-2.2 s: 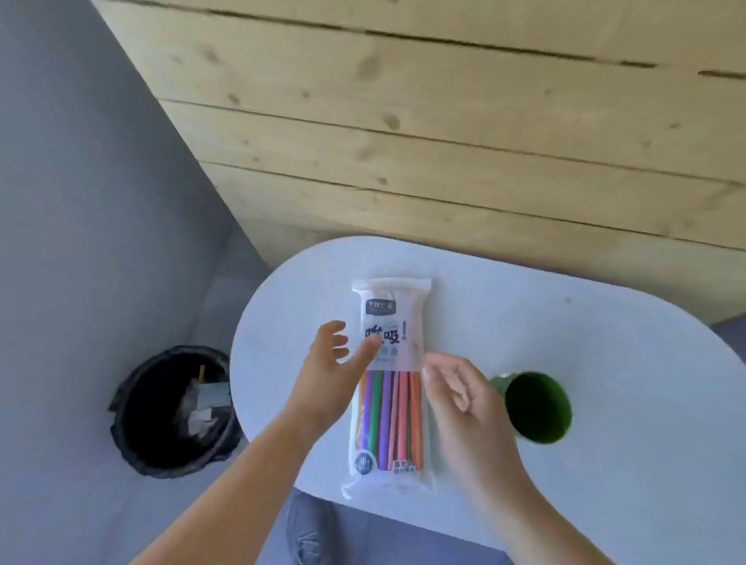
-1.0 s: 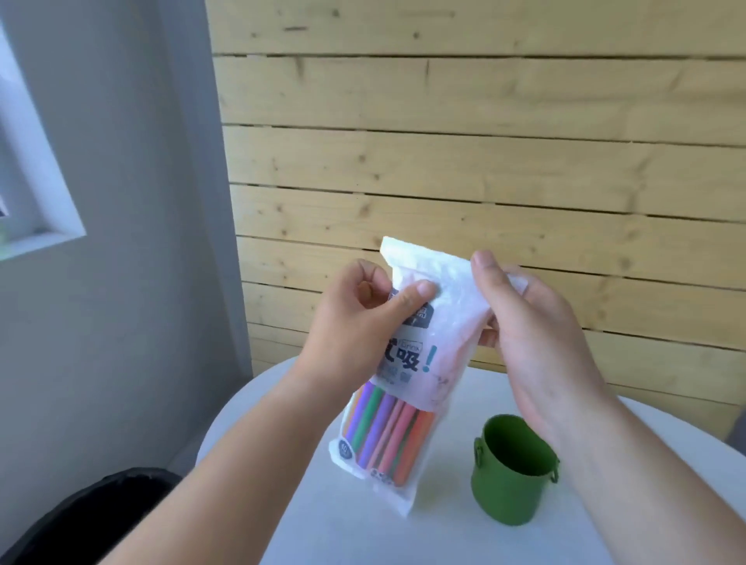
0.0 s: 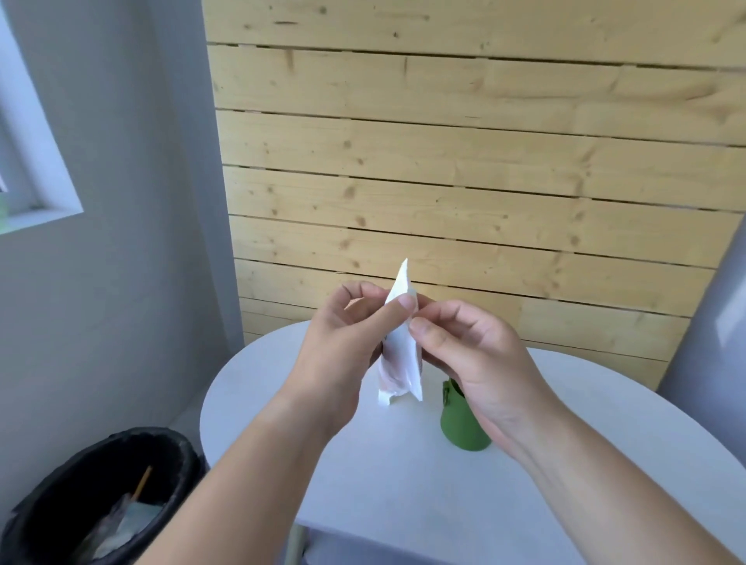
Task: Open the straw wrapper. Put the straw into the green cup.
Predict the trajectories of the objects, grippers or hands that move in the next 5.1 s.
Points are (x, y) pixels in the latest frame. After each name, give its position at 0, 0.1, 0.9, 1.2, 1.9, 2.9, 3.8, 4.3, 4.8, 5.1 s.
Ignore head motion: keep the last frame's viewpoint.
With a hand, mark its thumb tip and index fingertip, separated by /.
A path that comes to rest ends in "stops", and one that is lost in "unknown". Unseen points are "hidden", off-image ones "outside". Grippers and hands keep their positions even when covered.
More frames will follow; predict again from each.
plastic straw package: (400, 344) (401, 346) (410, 356) (411, 360) (420, 360) (338, 326) (360, 313) (346, 331) (335, 334) (324, 335)
left hand: (415, 303)/(390, 304) (415, 307)/(388, 317) (412, 320)/(427, 337) (415, 320)/(425, 337) (420, 328)/(420, 346) (350, 287)/(385, 298) (400, 294)/(409, 306) (385, 302)/(393, 313) (380, 303)/(388, 312) (369, 305)/(377, 311)
right hand: (413, 325)/(410, 328) (416, 325)/(412, 329) (422, 327)/(419, 335) (422, 326)/(421, 349) (437, 317)/(428, 298) (445, 336)/(414, 332) (495, 328)/(467, 340) (475, 321)/(470, 339) (481, 317)/(485, 345) (503, 306)/(507, 336)

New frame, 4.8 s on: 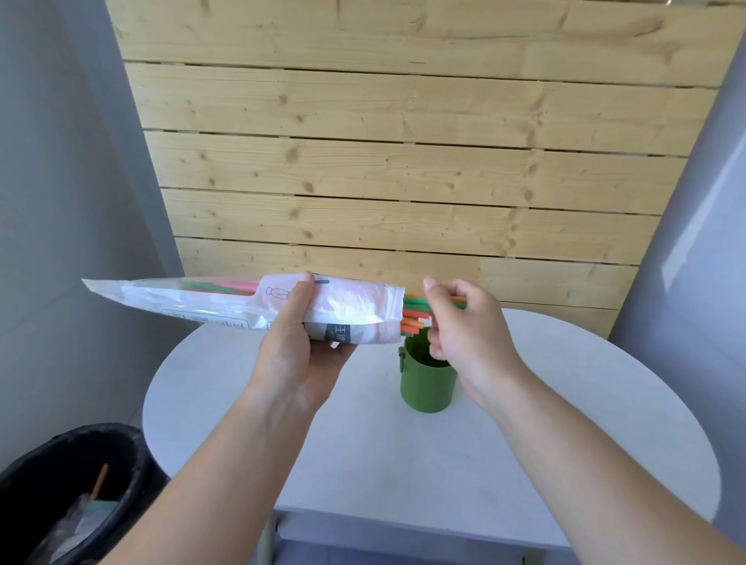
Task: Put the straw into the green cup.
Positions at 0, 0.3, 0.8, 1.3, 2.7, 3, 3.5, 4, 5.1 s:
plastic straw package: (262, 305) (251, 307) (246, 316) (244, 316) (252, 322) (250, 323) (247, 322) (249, 324) (256, 319)
bunch of pink, orange and green straws: (422, 304) (424, 297) (433, 294) (431, 303) (544, 313) (554, 298) (550, 313) (560, 312) (461, 305)
left hand: (319, 270)/(330, 279) (307, 273)/(319, 279) (300, 277)/(312, 282) (302, 280)/(310, 285) (307, 290)/(317, 293) (305, 290)/(316, 292) (304, 289)/(315, 293) (308, 289)/(317, 293) (311, 288)/(322, 294)
right hand: (427, 277)/(432, 306) (448, 263)/(455, 294) (453, 266)/(463, 285) (453, 268)/(466, 298) (603, 273)/(608, 285) (614, 260)/(621, 276) (597, 276)/(610, 288) (610, 277)/(625, 286) (472, 249)/(506, 226)

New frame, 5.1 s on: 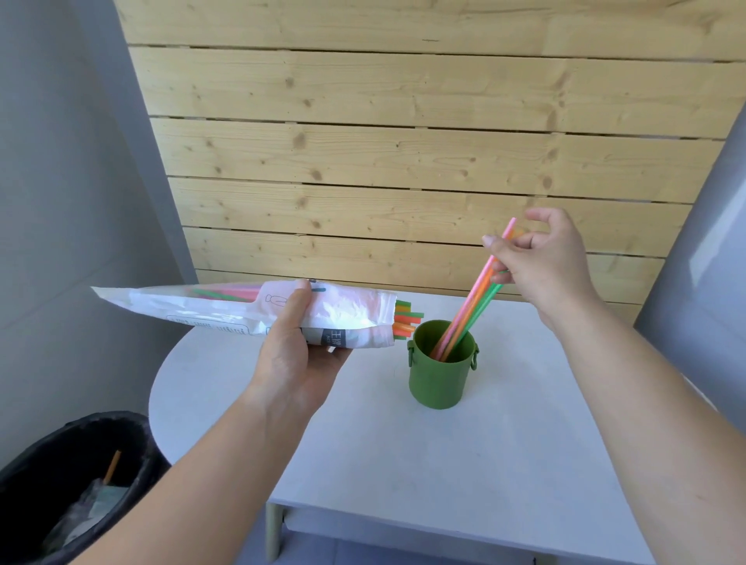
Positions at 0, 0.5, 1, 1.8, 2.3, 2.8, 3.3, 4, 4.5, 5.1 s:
plastic straw package: (259, 310) (268, 307) (248, 312) (214, 313) (217, 316) (227, 315) (226, 316) (231, 317) (229, 316) (235, 314)
bunch of red, green and orange straws: hidden hidden (418, 310) (449, 281) (530, 295) (548, 276) (544, 300) (545, 303) (469, 290) (472, 251)
left hand: (316, 278)/(327, 285) (324, 272)/(337, 279) (311, 273)/(321, 278) (279, 272)/(290, 277) (283, 275)/(287, 281) (292, 276)/(298, 282) stops
right hand: (486, 238)/(523, 214) (446, 257)/(447, 301) (433, 289)/(436, 304) (524, 249)/(534, 269) (623, 253)/(630, 273) (650, 233)/(652, 255) (632, 252)/(629, 271) (608, 246)/(613, 269) (481, 210)/(487, 212) (457, 247)/(476, 204)

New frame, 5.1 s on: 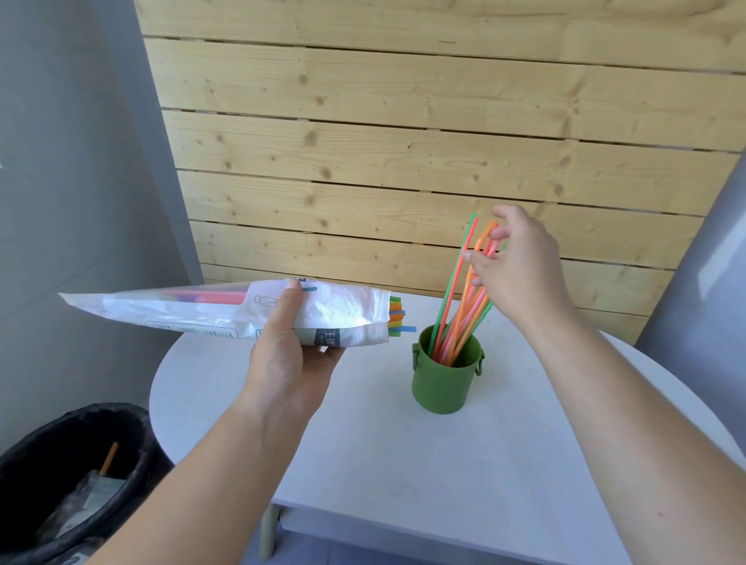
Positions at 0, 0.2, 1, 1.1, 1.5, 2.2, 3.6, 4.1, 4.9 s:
plastic straw package: (242, 310) (246, 309) (249, 305) (250, 306) (247, 309) (235, 310) (216, 315) (220, 315) (222, 317)
bunch of blue, yellow and orange straws: hidden hidden (410, 302) (409, 303) (409, 302) (425, 291) (466, 259) (502, 260) (570, 312)
left hand: (306, 276)/(313, 280) (306, 273)/(317, 279) (309, 267)/(322, 272) (310, 268)/(322, 273) (305, 269)/(317, 275) (294, 271)/(307, 275) (276, 271)/(284, 275) (283, 276)/(289, 277) (286, 277)/(294, 278)
right hand: (468, 251)/(489, 209) (480, 230)/(485, 239) (418, 276)/(419, 295) (415, 281)/(414, 298) (424, 277)/(423, 298) (448, 265)/(453, 286) (555, 217)/(552, 226) (610, 218)/(609, 228) (630, 250)/(632, 265)

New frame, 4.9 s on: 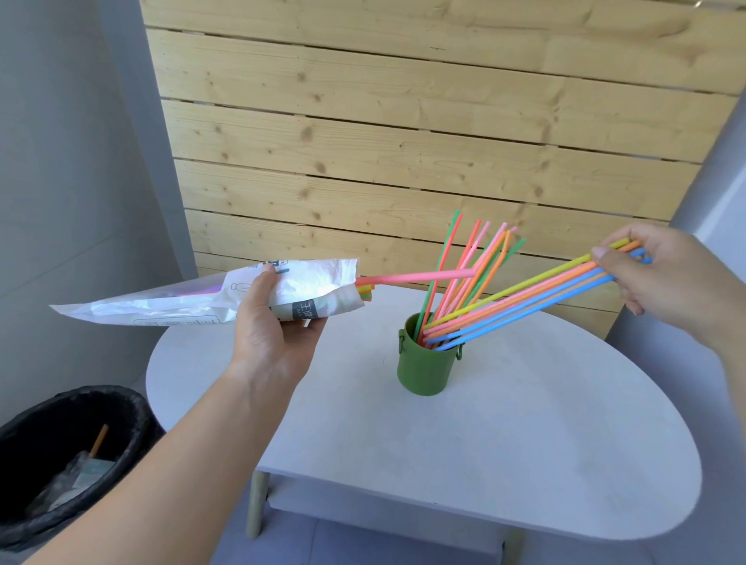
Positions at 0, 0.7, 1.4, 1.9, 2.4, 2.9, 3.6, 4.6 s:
plastic straw package: (221, 297) (225, 297) (227, 294) (248, 263) (249, 281) (240, 287) stops
bunch of blue, yellow and orange straws: (534, 294) (468, 277) (448, 272) stops
bunch of straws with a thick pink one: hidden hidden hidden (421, 329) (398, 322) (399, 310) (404, 304) (424, 295)
left hand: (282, 261)/(290, 264) (283, 267)/(291, 269) (286, 264)/(292, 265) (322, 256)/(321, 252) (315, 263)/(321, 266) (307, 261)/(314, 263) (302, 262)/(309, 265) (302, 261)/(306, 264)
right hand: (592, 246)/(594, 259) (482, 231)/(492, 228) (499, 209)/(500, 237) (432, 287)/(412, 321) (391, 309)/(394, 322) (402, 300)/(401, 309) (415, 285)/(418, 298) (431, 294)/(435, 289)

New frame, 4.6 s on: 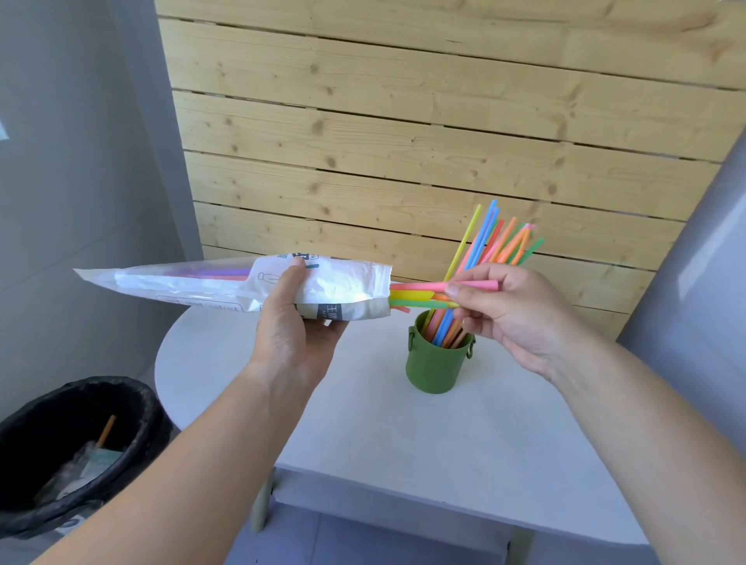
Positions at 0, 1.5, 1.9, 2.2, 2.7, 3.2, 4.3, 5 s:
plastic straw package: (247, 284) (236, 285) (228, 287) (227, 287) (233, 287) stops
bunch of straws with a thick pink one: (437, 292) (476, 257) (507, 260) (553, 271) (528, 292) (498, 292) (469, 286) (463, 285)
left hand: (314, 255)/(317, 259) (298, 254)/(306, 258) (289, 254)/(296, 256) (291, 254)/(297, 256) (297, 254)/(303, 258) stops
right hand: (445, 291)/(449, 286) (519, 252)/(522, 242) (606, 256)/(576, 243) (646, 261)/(621, 248) (560, 270)/(562, 264) (515, 278)/(520, 274) (484, 244)/(487, 242) (471, 255)/(467, 249)

